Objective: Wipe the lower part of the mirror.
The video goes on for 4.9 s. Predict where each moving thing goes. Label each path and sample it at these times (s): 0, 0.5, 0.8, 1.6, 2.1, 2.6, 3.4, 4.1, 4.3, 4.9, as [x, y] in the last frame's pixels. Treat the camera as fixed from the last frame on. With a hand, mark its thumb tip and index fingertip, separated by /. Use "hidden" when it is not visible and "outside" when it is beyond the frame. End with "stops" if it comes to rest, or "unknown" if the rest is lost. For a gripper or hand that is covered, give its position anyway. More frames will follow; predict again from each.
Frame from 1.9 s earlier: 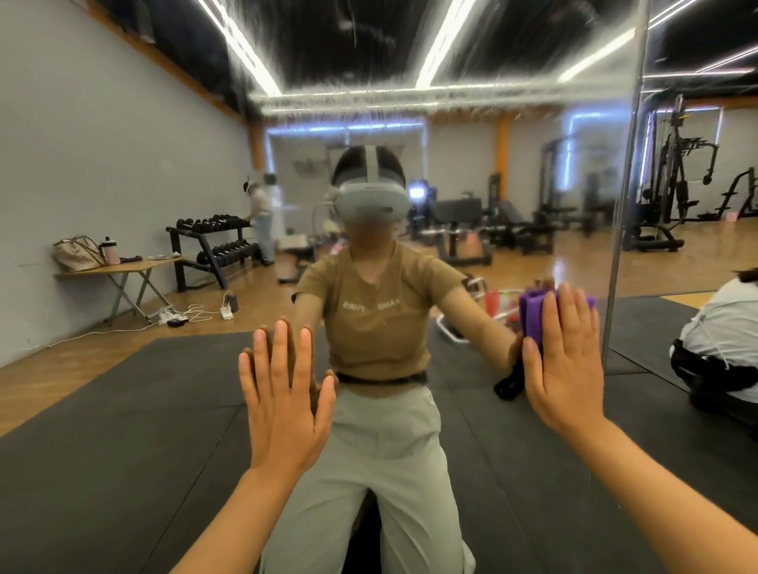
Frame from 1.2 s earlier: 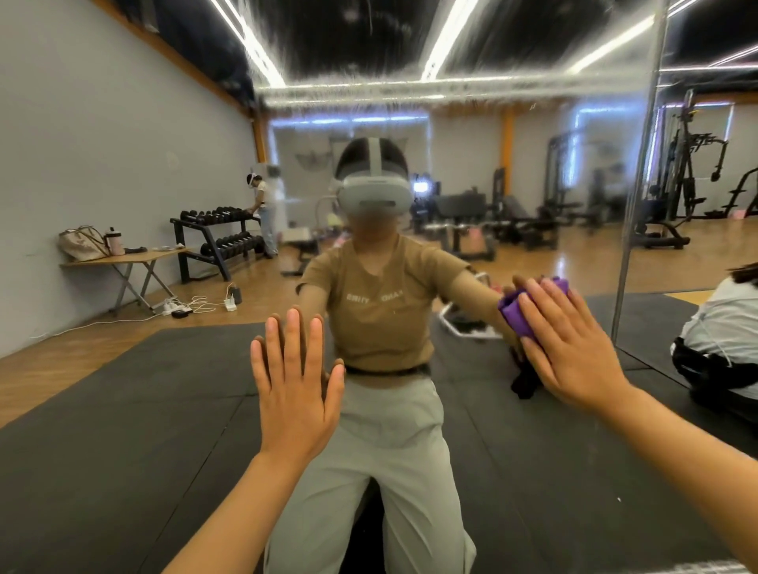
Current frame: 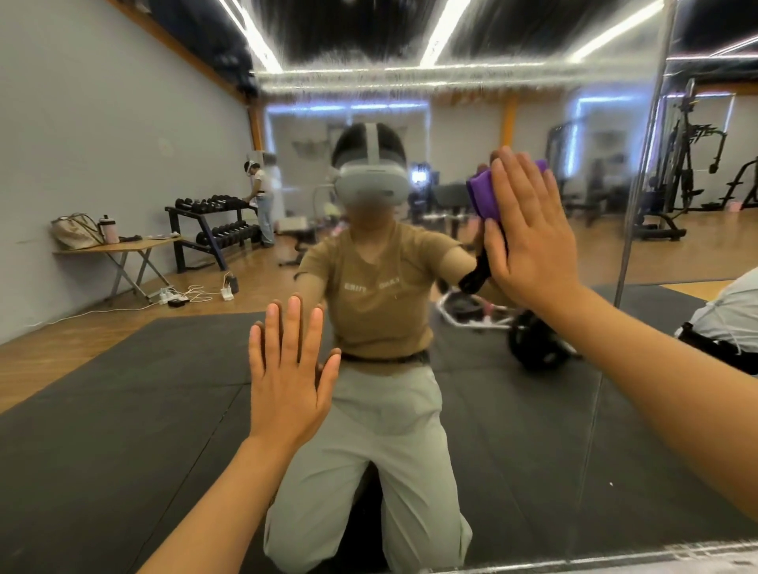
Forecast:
folded purple cloth: [507, 192] [449, 353] [448, 354] [446, 372] [437, 267] [440, 391] [416, 406] [372, 433] [361, 387] [336, 383]
left hand: [334, 349]/[309, 302] [334, 351]/[309, 304] [334, 352]/[309, 304] [319, 387]/[293, 343] [313, 390]/[292, 345] [316, 389]/[292, 345] [314, 393]/[286, 352] [299, 399]/[271, 357] [296, 399]/[266, 359] [279, 405]/[262, 361]
right hand: [494, 212]/[505, 159] [448, 380]/[426, 346] [442, 379]/[430, 342] [438, 397]/[438, 360] [430, 290]/[433, 247] [443, 410]/[418, 383] [425, 420]/[381, 404] [385, 455]/[336, 438] [370, 407]/[325, 386] [336, 409]/[296, 384]

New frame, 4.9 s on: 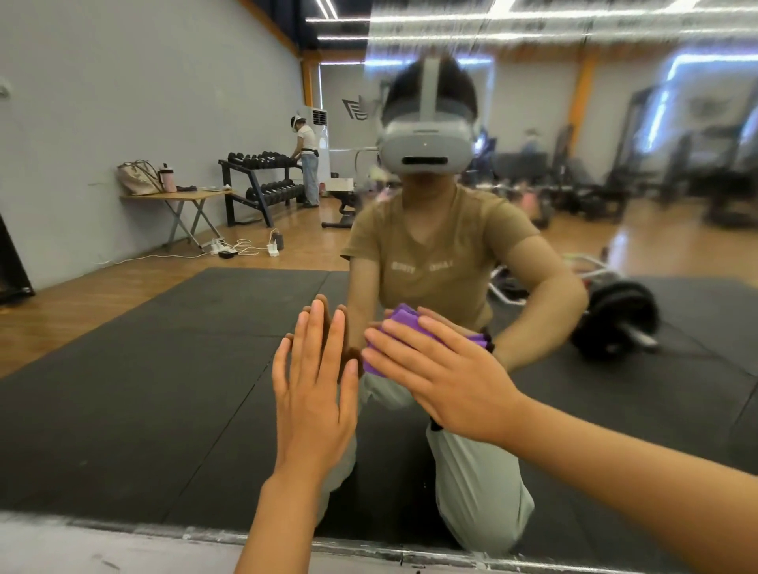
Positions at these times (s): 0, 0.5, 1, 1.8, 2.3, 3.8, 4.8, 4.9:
folded purple cloth: [415, 342] [420, 214] [398, 393] [399, 454] [371, 312] [448, 356] [522, 350] [520, 360]
left hand: [349, 359]/[333, 307] [337, 364]/[326, 312] [331, 373]/[328, 320] [336, 392]/[330, 344] [328, 401]/[312, 357] [361, 408]/[316, 368] [402, 424]/[364, 385] [409, 427]/[371, 387]
right hand: [411, 371]/[369, 338] [414, 246]/[403, 187] [412, 412]/[363, 383] [420, 470]/[362, 454] [370, 338]/[354, 297] [449, 374]/[434, 341] [506, 368]/[522, 330] [509, 377]/[524, 342]

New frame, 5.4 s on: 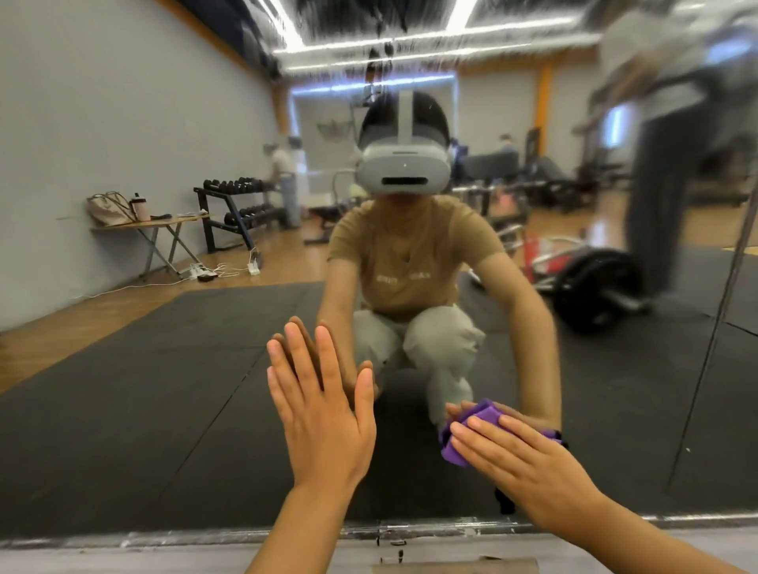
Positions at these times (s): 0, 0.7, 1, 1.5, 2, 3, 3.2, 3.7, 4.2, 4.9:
folded purple cloth: [486, 434] [520, 432] [536, 335] [561, 446] [657, 264] [640, 358] [624, 458] [649, 433] [644, 484] [545, 492]
left hand: [362, 369]/[310, 323] [396, 394]/[351, 343] [394, 391]/[350, 347] [394, 392]/[353, 348] [391, 392]/[349, 349] [392, 395]/[351, 349] [392, 410]/[357, 359] [397, 446]/[362, 397] stops
right hand: [507, 461]/[453, 423] [524, 460]/[500, 425] [529, 363]/[529, 314] [558, 478]/[538, 435] [642, 285]/[677, 231] [614, 380]/[642, 333] [611, 485]/[610, 441] [629, 451]/[650, 410] [621, 503]/[634, 460] [540, 521]/[523, 481]

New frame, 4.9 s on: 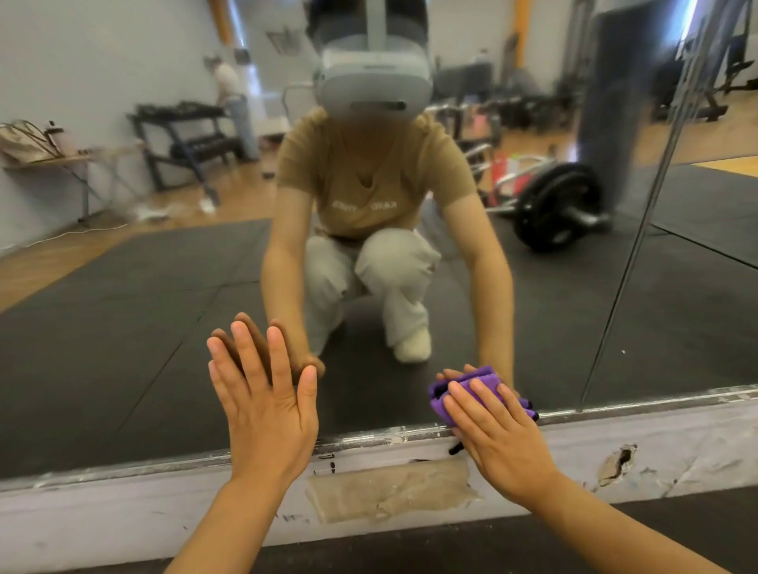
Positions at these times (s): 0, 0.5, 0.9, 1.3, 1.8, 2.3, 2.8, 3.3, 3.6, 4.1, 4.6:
folded purple cloth: [470, 398] [474, 288] [458, 405] [435, 277] [400, 402] [354, 364] [321, 317] [328, 396] [336, 405] [256, 282] [268, 398]
left hand: [306, 365]/[262, 316] [308, 369]/[264, 319] [298, 381]/[267, 323] [281, 386]/[262, 330] [271, 389]/[232, 333] [270, 386]/[234, 332] [263, 388]/[233, 334] [228, 388]/[186, 333] [214, 389]/[170, 331] [191, 390]/[146, 334] [178, 395]/[140, 342]
right hand: [465, 423]/[448, 389] [466, 317]/[457, 276] [468, 427]/[424, 413] [424, 302]/[421, 256] [415, 426]/[366, 402] [364, 388]/[331, 359] [325, 340]/[300, 297] [347, 419]/[288, 399] [368, 419]/[295, 403] [251, 313]/[227, 255] [296, 417]/[232, 400]

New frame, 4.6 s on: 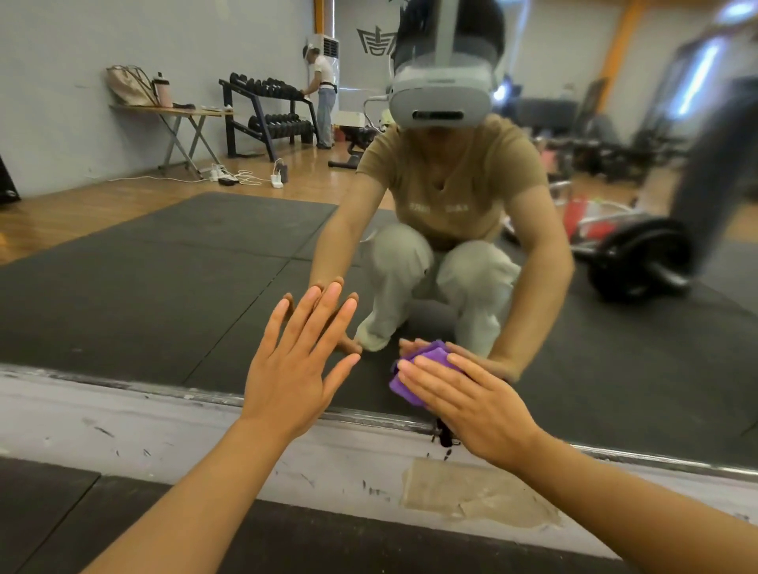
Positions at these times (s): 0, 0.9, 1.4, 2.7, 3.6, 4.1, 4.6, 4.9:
folded purple cloth: [428, 373] [390, 373] [425, 189] [377, 231] [427, 285] [408, 391] [387, 391] [360, 376]
left hand: [353, 349]/[346, 292] [349, 354]/[336, 296] [346, 354]/[328, 295] [329, 356]/[310, 289] [334, 333]/[310, 265] [339, 337]/[309, 270] [300, 371]/[288, 326] [250, 334]/[239, 318]
right hand: [442, 397]/[405, 365] [379, 397]/[374, 361] [403, 217]/[417, 154] [373, 265]/[352, 203] [412, 310]/[417, 256] [439, 428]/[387, 370] [399, 435]/[370, 373] [390, 434]/[350, 359]

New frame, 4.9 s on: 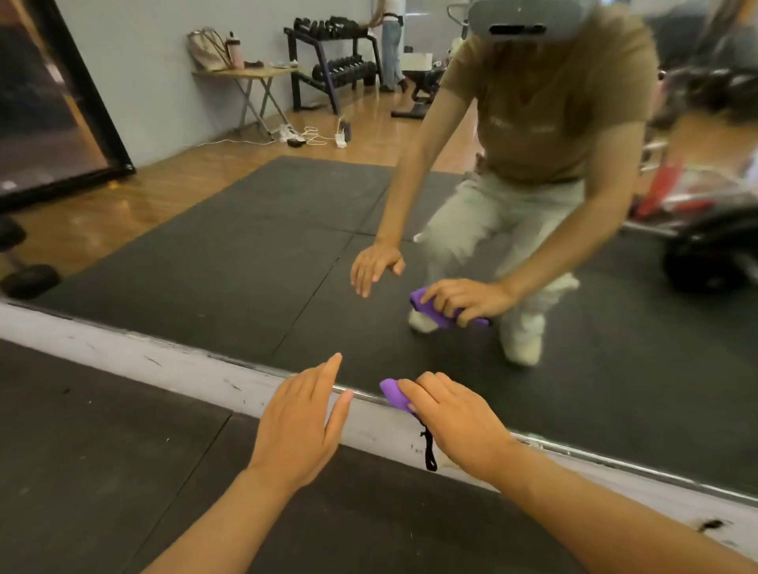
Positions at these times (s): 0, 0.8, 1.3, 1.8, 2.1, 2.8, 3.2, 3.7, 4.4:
folded purple cloth: [411, 398] outside hidden outside outside outside outside outside outside
right hand: [429, 436]/[405, 390] outside unknown

